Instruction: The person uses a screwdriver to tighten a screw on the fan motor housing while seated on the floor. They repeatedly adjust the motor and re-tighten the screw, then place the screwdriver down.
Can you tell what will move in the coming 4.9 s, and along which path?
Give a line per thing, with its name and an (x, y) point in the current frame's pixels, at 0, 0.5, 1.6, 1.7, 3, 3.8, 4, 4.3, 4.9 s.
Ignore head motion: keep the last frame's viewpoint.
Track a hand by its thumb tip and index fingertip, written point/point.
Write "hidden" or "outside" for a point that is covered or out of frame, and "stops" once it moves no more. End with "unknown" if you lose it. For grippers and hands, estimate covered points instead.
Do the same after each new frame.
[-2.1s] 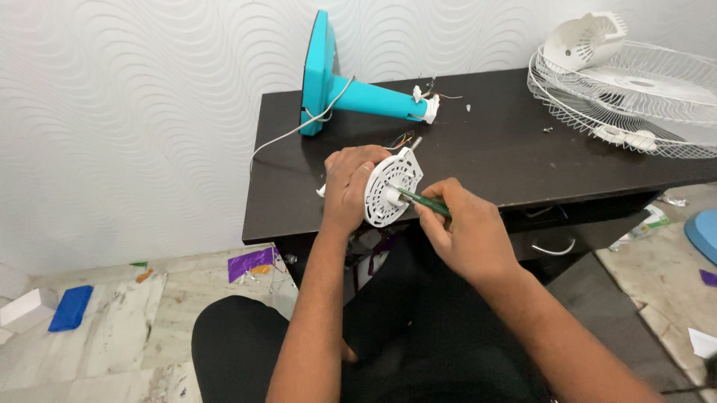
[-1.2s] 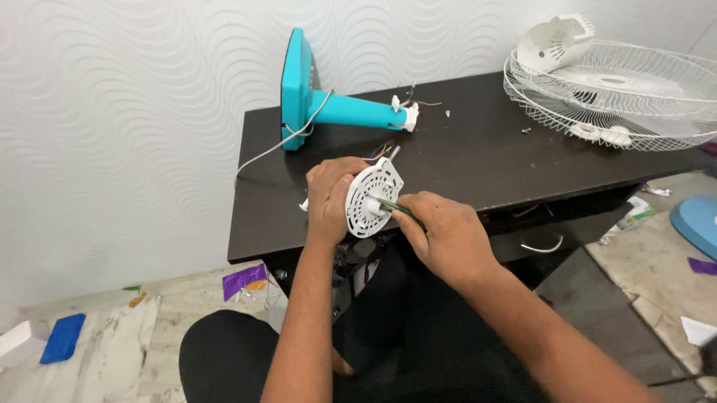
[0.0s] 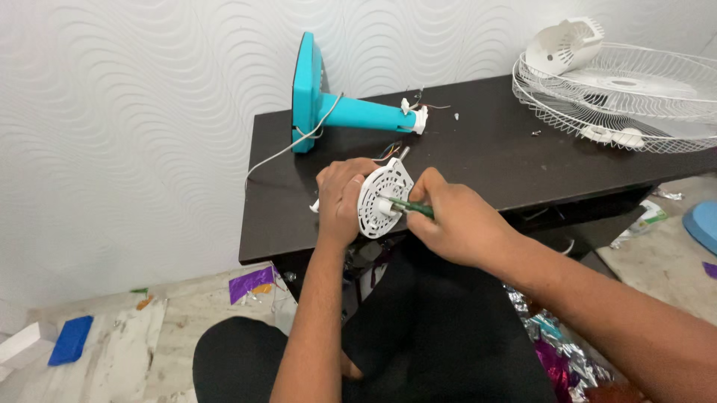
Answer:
right hand: (412, 212)/(422, 200) (408, 194)/(416, 198) (412, 216)/(424, 207) (410, 213)/(421, 205) (400, 207)/(410, 207) (409, 214)/(415, 209) (414, 207)/(419, 208) (414, 214)/(425, 202) (411, 218)/(421, 203)

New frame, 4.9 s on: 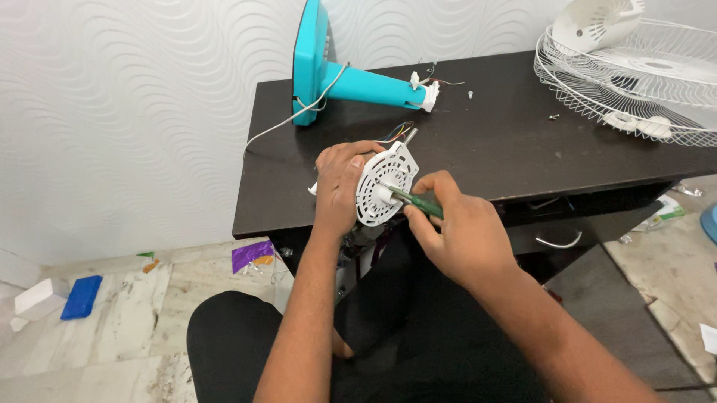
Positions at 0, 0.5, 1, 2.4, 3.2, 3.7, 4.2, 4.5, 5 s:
green screwdriver: (413, 200) (414, 198) (411, 201) (398, 195) (397, 192) (400, 194) (409, 206) stops
left hand: (357, 157)/(380, 153) (362, 163)/(384, 158) (357, 160)/(383, 161) (361, 169)/(377, 163) (357, 170)/(380, 167) stops
right hand: (409, 207)/(422, 191) (403, 198)/(414, 192) (406, 208)/(424, 193) (417, 212)/(406, 189) (414, 209)/(407, 189) (406, 205)/(409, 190) (409, 214)/(416, 200) (405, 210)/(411, 197) (415, 212)/(419, 201)

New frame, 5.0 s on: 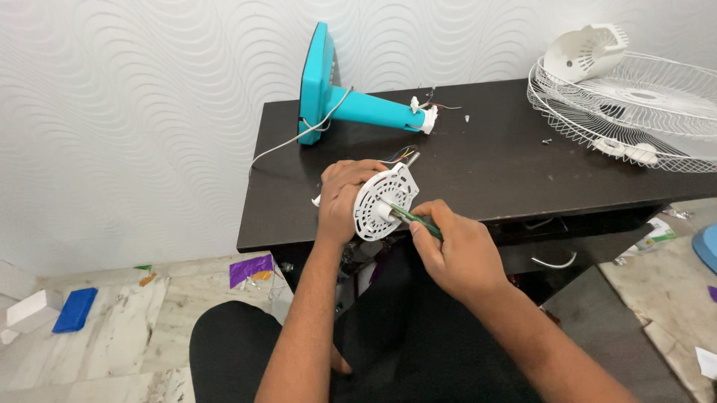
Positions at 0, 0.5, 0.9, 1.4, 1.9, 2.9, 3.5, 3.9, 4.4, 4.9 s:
green screwdriver: (412, 218) (410, 216) (411, 216) (397, 211) (413, 218) (412, 212) (407, 216) (408, 216) (454, 194) (474, 150)
left hand: (356, 183)/(379, 184) (357, 184)/(381, 183) (360, 183)/(382, 184) (360, 184)/(382, 182) (358, 184)/(380, 183) (356, 184)/(380, 184) (358, 182)/(380, 183) (357, 182)/(380, 184) (356, 181)/(377, 182) (356, 177)/(352, 153)
right hand: (415, 226)/(419, 216) (410, 225)/(411, 211) (406, 218)/(409, 210) (403, 225)/(405, 214) (408, 222)/(413, 213) (412, 219)/(424, 210) (403, 223)/(409, 211) (403, 221)/(410, 216) (452, 196)/(453, 187) (474, 156)/(481, 148)

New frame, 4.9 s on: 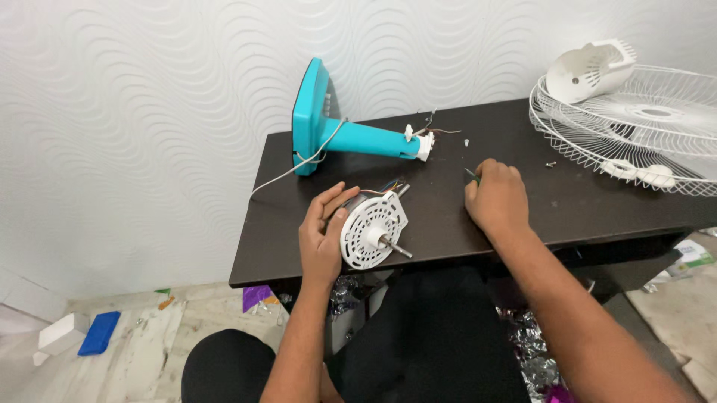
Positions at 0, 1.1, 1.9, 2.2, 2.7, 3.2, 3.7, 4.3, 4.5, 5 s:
fan motor with white perforated cover: (371, 228) (356, 205) (363, 201) (361, 206) (359, 208) (359, 209) (358, 215) (369, 222) stops
small metal screw: (549, 166) hidden hidden hidden hidden hidden (394, 215) (381, 227) stops
left hand: (345, 210)/(343, 185) (336, 187)/(334, 190) (335, 184)/(335, 222) (332, 189)/(333, 228) (327, 188)/(334, 225) (326, 190)/(329, 232) (323, 190)/(326, 237) (341, 195)/(337, 243) stops
right hand: (475, 182)/(482, 174) (557, 170)/(553, 159) (552, 173)/(559, 173) (548, 168)/(561, 172) (543, 182)/(558, 184) (555, 176)/(563, 180) (400, 222)/(400, 209) (386, 231)/(389, 222) stops

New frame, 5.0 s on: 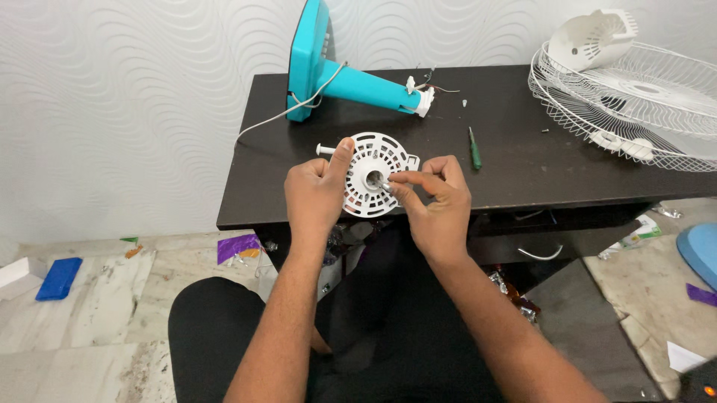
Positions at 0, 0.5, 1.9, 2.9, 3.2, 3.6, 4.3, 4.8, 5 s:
fan motor with white perforated cover: (374, 174) (374, 173) (367, 170) (364, 161) stops
small metal screw: (388, 180) (391, 176) (382, 177) (385, 167) stops
left hand: (349, 142)/(339, 193) (350, 143)/(339, 195) (349, 150)/(334, 192) (345, 148)/(337, 187) (347, 152)/(342, 185) (349, 155)/(352, 164) stops
right hand: (387, 188)/(393, 174) (388, 188)/(396, 172) (383, 180)/(391, 176) (388, 171)/(390, 166) (384, 171)/(390, 166) (386, 170)/(393, 165) (387, 173)/(390, 166) (385, 175)/(392, 165) (391, 172)/(394, 165)

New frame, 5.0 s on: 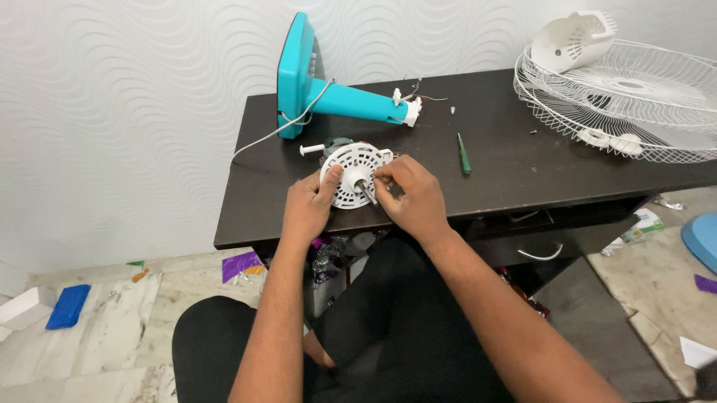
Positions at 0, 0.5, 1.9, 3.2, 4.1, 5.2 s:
left hand: (338, 167)/(342, 174) (339, 167)/(343, 173) (339, 167)/(343, 174) (310, 156)/(331, 174) (308, 156)/(330, 176) (326, 157)/(323, 197)
right hand: (376, 181)/(379, 175) (372, 184)/(378, 176) (373, 182)/(380, 180) (355, 216)/(377, 140) (355, 210)/(375, 138) (524, 140)/(532, 122)

